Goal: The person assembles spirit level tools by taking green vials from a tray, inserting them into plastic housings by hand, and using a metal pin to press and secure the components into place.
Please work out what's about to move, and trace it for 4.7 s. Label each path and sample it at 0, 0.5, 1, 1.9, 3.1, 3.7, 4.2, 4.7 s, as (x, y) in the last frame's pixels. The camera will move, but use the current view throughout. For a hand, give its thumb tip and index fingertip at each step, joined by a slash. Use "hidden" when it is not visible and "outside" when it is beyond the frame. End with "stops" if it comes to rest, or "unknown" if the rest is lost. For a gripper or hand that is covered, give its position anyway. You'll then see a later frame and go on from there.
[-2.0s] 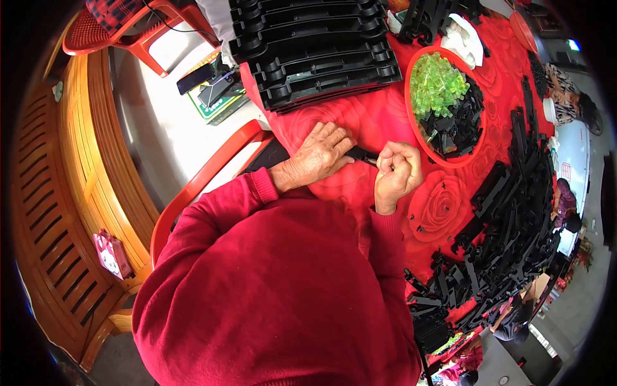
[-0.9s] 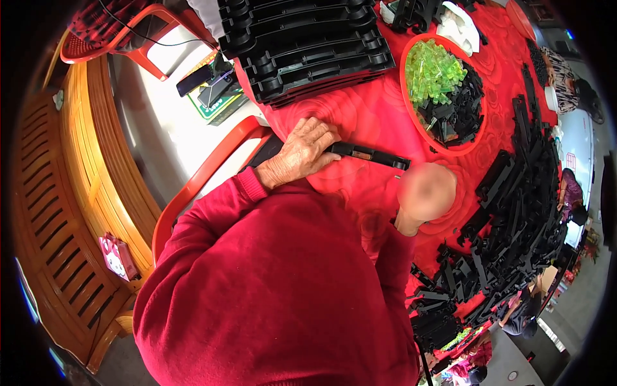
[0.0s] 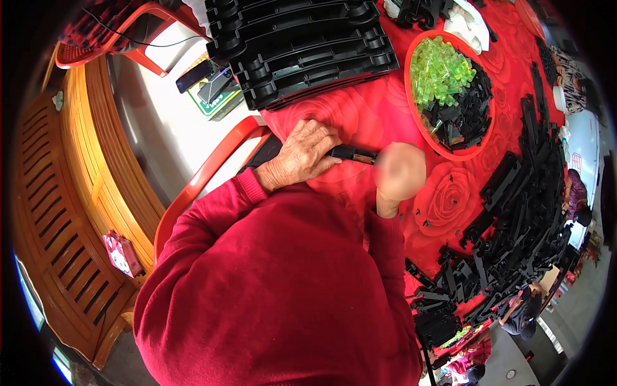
black spirit level housing: (362, 155) (361, 165) (353, 166) (354, 178) (334, 198) (333, 216) (366, 180) (353, 174)
left hand: (336, 162)/(338, 142) (328, 163)/(336, 156) (326, 173)/(331, 171) (336, 167)/(338, 152) (327, 185)/(329, 174) (321, 192)/(323, 193) (335, 154)/(307, 119) (354, 171)/(356, 144)
right hand: (404, 154)/(399, 144) (409, 176)/(426, 153) (388, 181)/(404, 166) (389, 194)/(404, 183) (356, 217)/(363, 205) (353, 232)/(346, 231) (364, 203)/(364, 207) (360, 187)/(357, 193)

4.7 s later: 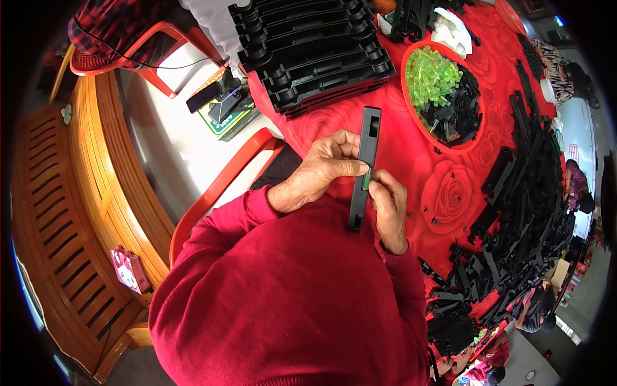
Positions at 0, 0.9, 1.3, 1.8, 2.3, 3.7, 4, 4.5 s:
black spirit level housing: (363, 172) (349, 181) (348, 183) (342, 183) (339, 183) (372, 185) (357, 193) (356, 202)
left hand: (364, 167)/(365, 144) (355, 168)/(350, 159) (350, 166)/(347, 160) (341, 160)/(342, 164) (336, 163)/(341, 167) (372, 188)/(375, 158) (358, 211)/(369, 173) (352, 223)/(376, 182)
right hand: (371, 184)/(369, 190) (350, 191)/(353, 197) (353, 197)/(348, 193) (347, 193)/(346, 180) (342, 195)/(344, 182) (368, 215)/(376, 179) (351, 227)/(367, 189) (337, 239)/(356, 198)

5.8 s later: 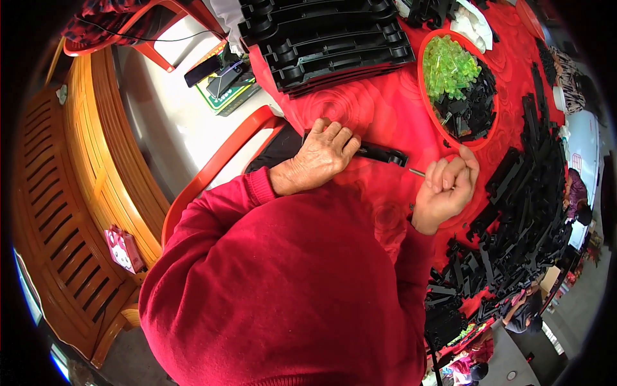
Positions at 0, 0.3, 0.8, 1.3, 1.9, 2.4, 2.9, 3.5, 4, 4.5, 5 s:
black spirit level housing: (361, 150) (360, 148) (360, 148) (358, 146) (361, 149) (369, 136) (373, 134) (377, 135) (377, 135) (377, 135) (362, 129)
metal pin: (420, 174) (378, 155) (371, 151) (368, 152) (417, 168) (447, 179) stops
small black plastic cover: hidden hidden hidden hidden hidden hidden hidden hidden (378, 168) (370, 182) (377, 139)
left hand: (345, 152)/(353, 136) (343, 162)/(352, 148) (338, 159)/(355, 151) (341, 160)/(352, 153) (334, 155)/(344, 145) (341, 141)/(347, 132) (346, 142)/(354, 132) (387, 134)/(386, 150) (369, 163)/(364, 170) (360, 181)/(355, 180) (338, 147)/(344, 132)
right hand: (461, 166)/(457, 147) (422, 142)/(415, 129) (405, 136)/(397, 126) (396, 137)/(387, 128) (458, 178)/(460, 167) (462, 168)/(467, 164) (454, 128)/(461, 131) (421, 149)/(424, 149) (386, 172)/(393, 167) (379, 184)/(380, 186) (391, 141)/(391, 144)

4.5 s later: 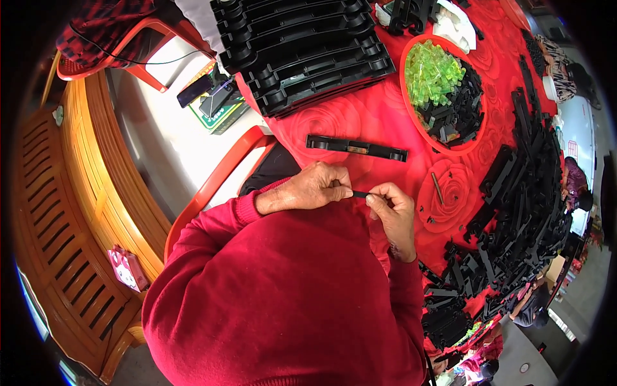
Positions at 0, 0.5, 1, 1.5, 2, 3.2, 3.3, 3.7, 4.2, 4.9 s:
black spirit level housing: (358, 148) (345, 145) (338, 145) (336, 145) (345, 147) (362, 149) stops
small black plastic cover: (360, 194) (365, 150) (362, 151) (361, 151) (360, 152) (362, 149) (365, 149) stops
left hand: (349, 194)/(345, 193) (326, 162)/(331, 148) (321, 155)/(323, 141) (323, 156)/(323, 149) (348, 148)/(336, 133) (351, 149)/(337, 130) (354, 148)/(341, 130) (357, 150)/(343, 132) stops
right hand: (369, 194)/(370, 196) (379, 152)/(379, 154) (373, 152)/(375, 154) (372, 153)/(376, 157) (370, 151)/(375, 155) (372, 153)/(373, 151) (378, 151)/(377, 149) (397, 150)/(402, 141) (390, 155)/(393, 144) (403, 161)/(411, 145)

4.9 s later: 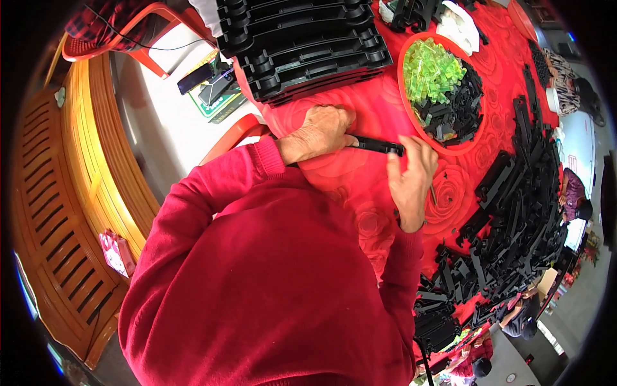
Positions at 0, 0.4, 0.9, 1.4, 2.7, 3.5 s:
black spirit level housing: (360, 143) (358, 145) (360, 151) (359, 160) (356, 164) (355, 168)
small black plastic cover: (362, 144) (361, 147) (366, 154) (370, 162) (369, 167) (367, 171)
left hand: (353, 145)/(341, 128) (353, 147)/(344, 130) (364, 157)/(350, 151) (363, 163)/(347, 160) (364, 167)/(347, 167) (362, 171)/(342, 171)
right hand: (397, 157)/(406, 141) (383, 157)/(392, 143) (381, 165)/(395, 149) (377, 173)/(389, 158) (375, 176)/(387, 163) (371, 179)/(384, 162)

